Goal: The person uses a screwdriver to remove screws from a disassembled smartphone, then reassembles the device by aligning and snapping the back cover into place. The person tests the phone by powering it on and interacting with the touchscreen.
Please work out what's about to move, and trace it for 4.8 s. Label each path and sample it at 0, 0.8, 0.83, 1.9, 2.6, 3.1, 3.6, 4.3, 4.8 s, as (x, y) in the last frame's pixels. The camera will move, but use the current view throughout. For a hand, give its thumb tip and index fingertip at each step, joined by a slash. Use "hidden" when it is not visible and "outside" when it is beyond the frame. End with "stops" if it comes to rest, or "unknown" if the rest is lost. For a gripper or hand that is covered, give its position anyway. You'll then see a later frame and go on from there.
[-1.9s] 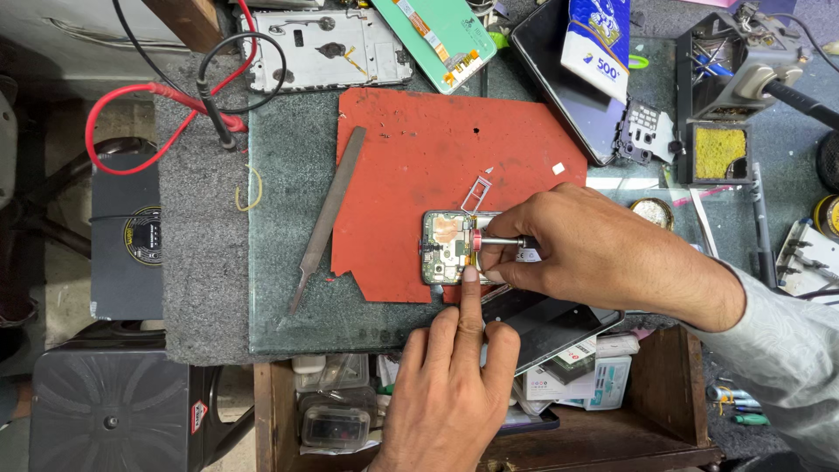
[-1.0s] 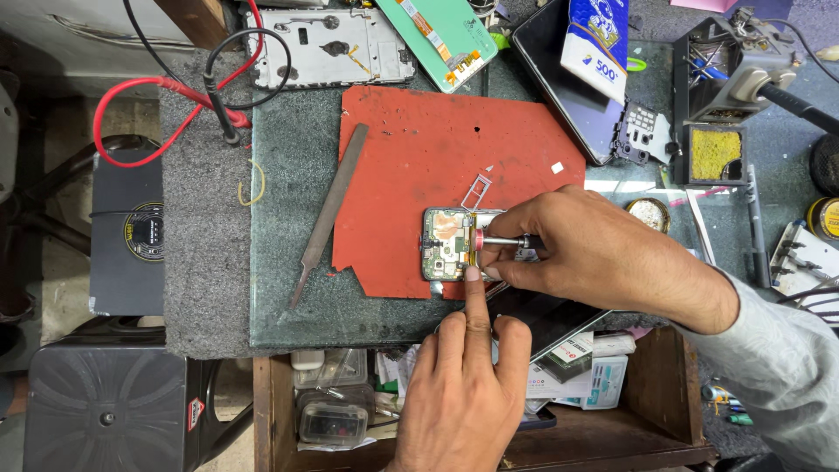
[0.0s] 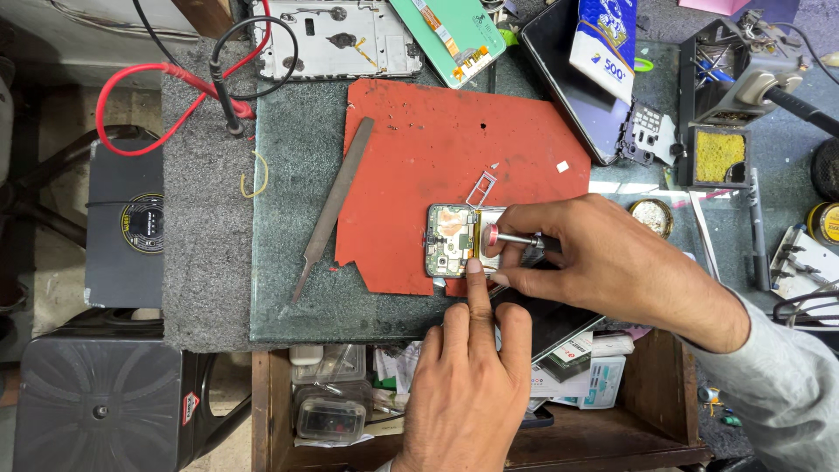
silver screwdriver with red cap: (523, 240) (511, 239) (510, 238) (498, 226) (569, 217) (620, 253) (606, 173) (714, 166) (553, 428)
black and silver motherboard cover plate: (650, 134) (650, 134) (650, 134) (650, 134) (650, 134) (650, 134) (650, 134) (656, 130) (461, 316)
phone back cover with camera cutouts: (551, 320) (551, 319) (551, 319) (553, 305) (546, 312) (505, 325) (503, 324) (494, 328) (494, 328)
left hand: (497, 335)/(493, 315) (501, 337)/(494, 329) (502, 338)/(494, 329) (507, 335)/(498, 326) (483, 346)/(486, 320) (458, 358)/(479, 327) (493, 376)/(488, 322) (446, 354)/(419, 330) (429, 336)/(449, 314)
right hand: (497, 279)/(491, 240) (492, 265)/(485, 230) (491, 265)/(484, 229) (479, 265)/(487, 245) (526, 249)/(541, 216) (589, 263)/(588, 251) (564, 172)/(565, 173) (701, 159)/(709, 120) (485, 402)/(484, 352)

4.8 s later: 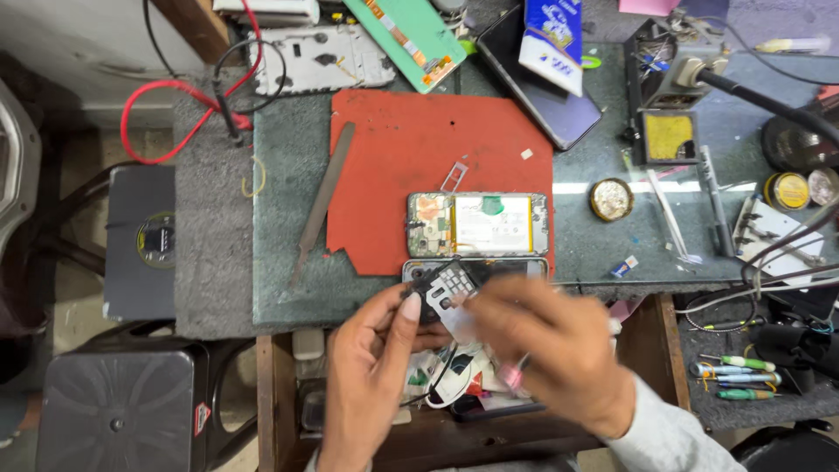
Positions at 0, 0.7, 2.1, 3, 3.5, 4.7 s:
silver screwdriver with red cap: (522, 366) (506, 323) (471, 248) (548, 130) (429, 88) (500, 192)
black and silver motherboard cover plate: (447, 294) (460, 279) (440, 222) (447, 219) (440, 217) (435, 213)
left hand: (414, 302)/(433, 287) (443, 302)/(424, 293) (416, 247)/(413, 219) (425, 227)/(416, 220) (423, 226)/(413, 219) (423, 234)/(415, 219)
right hand: (463, 351)/(457, 303) (463, 321)/(472, 261) (460, 254)/(430, 214) (551, 115)/(534, 115) (417, 106)/(429, 54) (486, 203)/(528, 146)

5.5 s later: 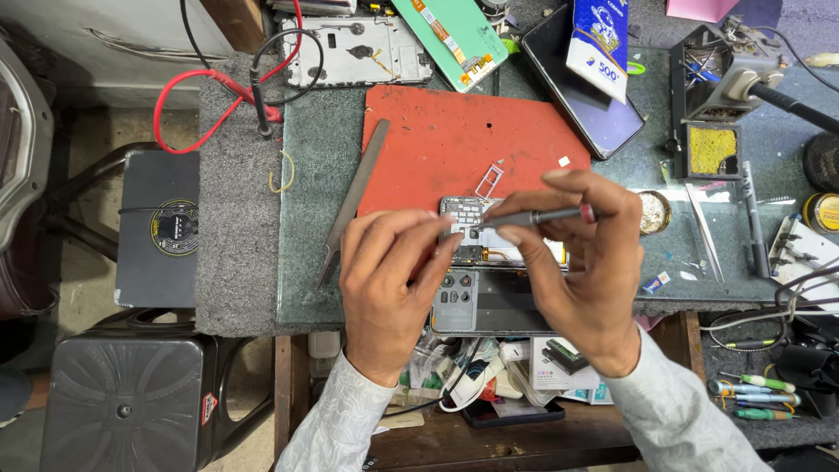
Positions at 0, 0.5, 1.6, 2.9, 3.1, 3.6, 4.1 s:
silver screwdriver with red cap: (532, 218) (494, 175) hidden (449, 71) (479, 88) (512, 208) (519, 201)
left hand: (456, 243)/(445, 223) (457, 241)/(447, 223) (453, 240)/(443, 212) (450, 239)/(430, 203) (448, 235)/(422, 199) (435, 232)/(426, 217) (434, 238)/(429, 226)
right hand: (512, 228)/(561, 180) (474, 190)/(489, 125) (468, 175)/(445, 135) (444, 75)/(466, 31) (462, 99)/(497, 53) (496, 217)/(534, 174) (506, 209)/(545, 160)

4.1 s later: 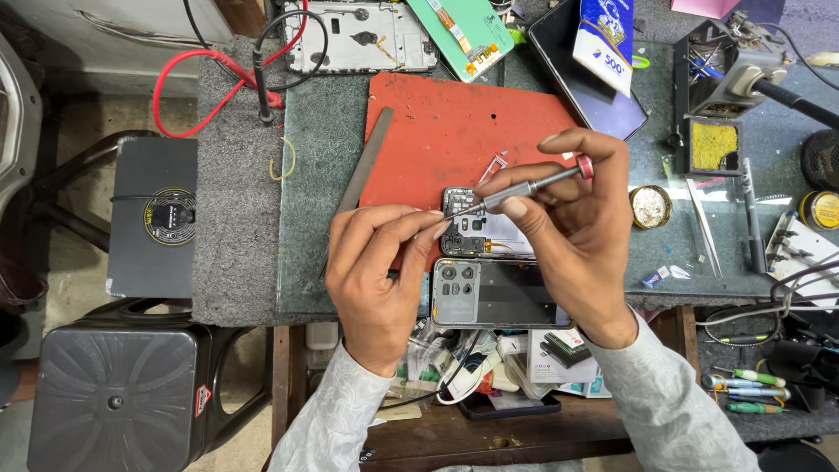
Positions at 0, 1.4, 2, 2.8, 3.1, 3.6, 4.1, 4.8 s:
silver screwdriver with red cap: (522, 190) (530, 170) (526, 169) (510, 159) (486, 83) (489, 83) (514, 186) (516, 214)
left hand: (436, 228)/(431, 216) (497, 251)/(477, 212) (493, 249)/(477, 207) (490, 248)/(480, 209) (451, 228)/(452, 181) (421, 212)/(398, 172) (442, 226)/(432, 213) (441, 228)/(432, 214)
right hand: (508, 198)/(549, 149) (518, 175)/(541, 118) (527, 168)/(514, 128) (509, 170)/(509, 116) (475, 93)/(505, 39) (473, 90)/(508, 37) (513, 183)/(540, 148) (509, 225)/(544, 189)

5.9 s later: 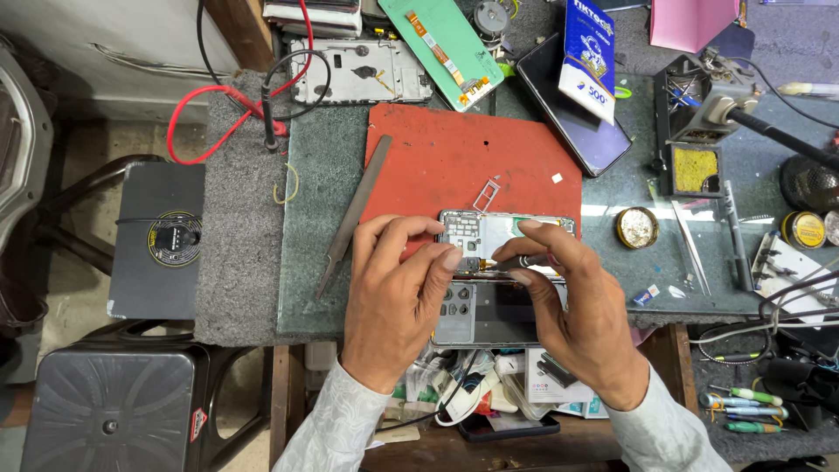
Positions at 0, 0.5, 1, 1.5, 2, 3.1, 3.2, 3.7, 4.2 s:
silver screwdriver with red cap: (522, 261) (515, 264) (505, 269) (511, 222) (517, 179) (485, 181) (487, 186) (493, 191) (498, 195)
left hand: (461, 258)/(448, 254) (460, 255)/(447, 253) (456, 254)/(448, 251) (432, 245)/(446, 242) (416, 243)/(396, 191) (425, 237)/(404, 203) (429, 239)/(413, 208) (423, 236)/(417, 221) (427, 237)/(423, 225)
right hand: (522, 269)/(537, 225) (507, 267)/(508, 229) (493, 271)/(498, 234) (496, 261)/(493, 231) (513, 196)/(517, 141) (489, 181)/(507, 141) (491, 188)/(507, 148) (494, 194)/(512, 155) (499, 200)/(519, 162)

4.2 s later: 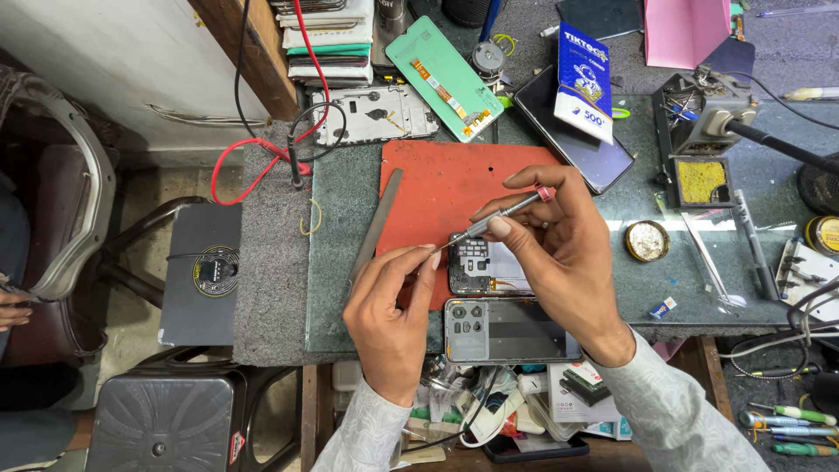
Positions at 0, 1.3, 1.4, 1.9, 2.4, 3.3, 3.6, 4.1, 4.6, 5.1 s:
silver screwdriver with red cap: (496, 219) (511, 242) (510, 244) (533, 240) (535, 243) (528, 247) (527, 248) (524, 246) (501, 248) (500, 248)
right hand: (496, 223)/(512, 187) (513, 254)/(501, 200) (510, 255)/(499, 200) (536, 235)/(562, 180) (538, 243)/(564, 189) (530, 249)/(548, 198) (530, 250)/(545, 199) (525, 249)/(535, 199) (504, 253)/(494, 216) (507, 248)/(497, 208)

